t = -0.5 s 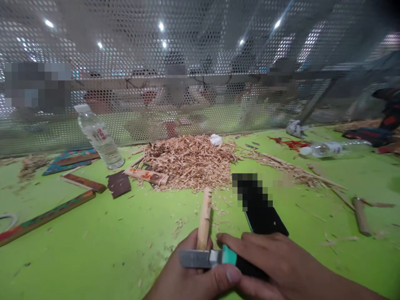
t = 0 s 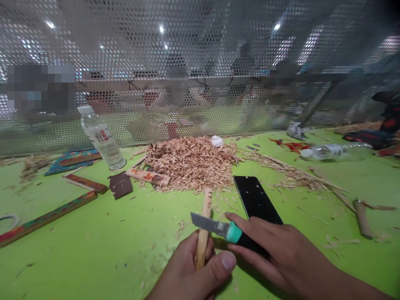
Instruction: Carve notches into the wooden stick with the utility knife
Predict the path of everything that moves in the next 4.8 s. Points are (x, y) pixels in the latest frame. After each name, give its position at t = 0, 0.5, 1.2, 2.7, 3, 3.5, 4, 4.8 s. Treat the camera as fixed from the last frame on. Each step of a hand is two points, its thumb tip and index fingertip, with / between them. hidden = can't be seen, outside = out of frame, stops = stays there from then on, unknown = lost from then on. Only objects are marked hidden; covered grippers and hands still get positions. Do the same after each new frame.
black and teal utility knife: (241, 238) (239, 261) (244, 235) (246, 223) (248, 218) (249, 226) (240, 256) (242, 240)
left hand: (245, 261)/(234, 248) (250, 270)/(231, 258) (254, 276)/(232, 266) (233, 263)/(223, 252) (238, 269)/(223, 254) (226, 251)/(221, 250) (238, 259)/(226, 250) (237, 250)/(226, 249)
right hand: (238, 250)/(224, 221) (241, 274)/(222, 239) (239, 244)/(223, 217) (238, 229)/(224, 219) (241, 223)/(230, 225) (236, 230)/(237, 240) (233, 269)/(220, 247) (238, 250)/(224, 221)

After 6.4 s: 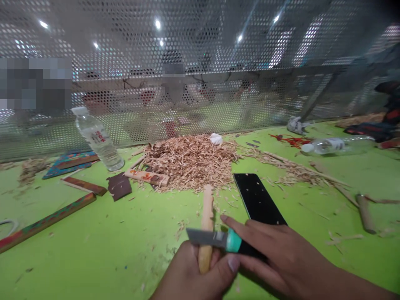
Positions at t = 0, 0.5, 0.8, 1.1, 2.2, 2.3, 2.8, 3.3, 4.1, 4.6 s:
black and teal utility knife: (241, 246) (244, 250) (249, 227) (248, 233) (247, 237) (247, 244) (246, 247) (240, 248) (251, 228) (244, 241)
left hand: (242, 257)/(225, 271) (248, 258)/(232, 265) (240, 251)/(224, 271) (240, 258)/(223, 270) (232, 246)/(229, 255) (243, 258)/(232, 253) (241, 248)/(225, 258) (235, 234)/(215, 269) (230, 243)/(218, 266) unknown
right hand: (239, 254)/(221, 222) (240, 263)/(221, 230) (243, 239)/(231, 207) (244, 245)/(226, 214) (243, 248)/(224, 217) (244, 258)/(223, 224) (243, 257)/(224, 223) (240, 258)/(224, 222) (249, 235)/(231, 209) (244, 252)/(225, 219)

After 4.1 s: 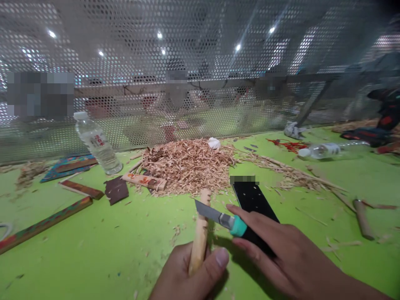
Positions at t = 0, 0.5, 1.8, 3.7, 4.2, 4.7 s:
black and teal utility knife: (246, 232) (239, 246) (258, 213) (240, 249) (258, 202) (261, 155)
right hand: (243, 240)/(226, 213) (238, 257)/(220, 224) (239, 215)/(238, 219) (238, 262)/(223, 225) (245, 204)/(240, 205) (243, 156)/(246, 155)

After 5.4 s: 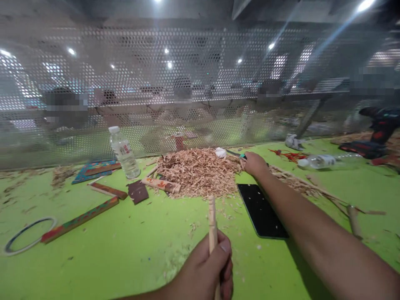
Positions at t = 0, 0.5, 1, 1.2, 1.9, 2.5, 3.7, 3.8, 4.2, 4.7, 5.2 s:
notched wooden stick: (214, 243) (227, 249) (209, 238) (206, 236) (202, 235) (199, 242) (200, 239) (200, 239) (200, 238) (202, 239) (197, 237)
black and teal utility knife: (246, 159) (254, 150) (263, 204) (248, 218) (242, 220) (250, 238) (236, 254) stops
left hand: (230, 236)/(228, 256) (242, 252)/(234, 257) (227, 228)/(220, 227) (224, 223)/(216, 222) (216, 223)/(216, 228) (197, 208)/(221, 230) (200, 207)/(219, 224) (199, 207)/(220, 224) (200, 206)/(220, 223) (204, 207)/(221, 225) (202, 206)/(221, 228)
right hand: (238, 163)/(240, 157) (242, 153)/(243, 148) (240, 197)/(230, 190) (235, 216)/(221, 193) (231, 217)/(221, 210) (234, 217)/(238, 229) (258, 203)/(241, 188) (257, 203)/(239, 189) (251, 213)/(242, 222) (248, 258)/(249, 270) (249, 248)/(247, 260)

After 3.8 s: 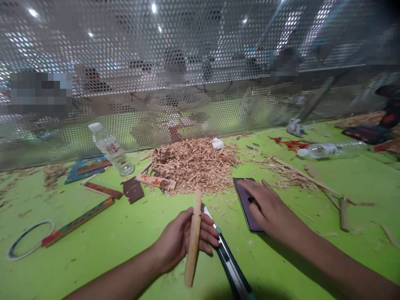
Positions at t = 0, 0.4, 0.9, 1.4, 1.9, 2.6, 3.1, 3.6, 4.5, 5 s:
notched wooden stick: (194, 239) (194, 239) (196, 240) (191, 237) (192, 237) (193, 237) (191, 238) (193, 237) (199, 243) (201, 249)
carved wooden stick with cut-out pattern: (288, 167) (288, 167) (288, 167) (288, 167) (288, 167) (288, 167) (288, 165) (280, 157) (198, 229) (200, 233)
left hand: (194, 206)/(213, 224) (194, 206)/(213, 224) (198, 207)/(214, 225) (196, 206)/(215, 228) (197, 206)/(215, 229) (204, 208)/(215, 230) (200, 207)/(214, 231) (198, 207)/(209, 217) (193, 212)/(200, 210) (195, 213)/(202, 212)
right hand: (251, 200)/(235, 185) (245, 213)/(235, 220) (239, 254)/(239, 263) (241, 244)/(238, 253) (243, 239)/(239, 248) (255, 217)/(260, 230) (287, 172)/(288, 167) (281, 164)/(277, 159) (195, 234)/(207, 238) (193, 231)/(204, 240)

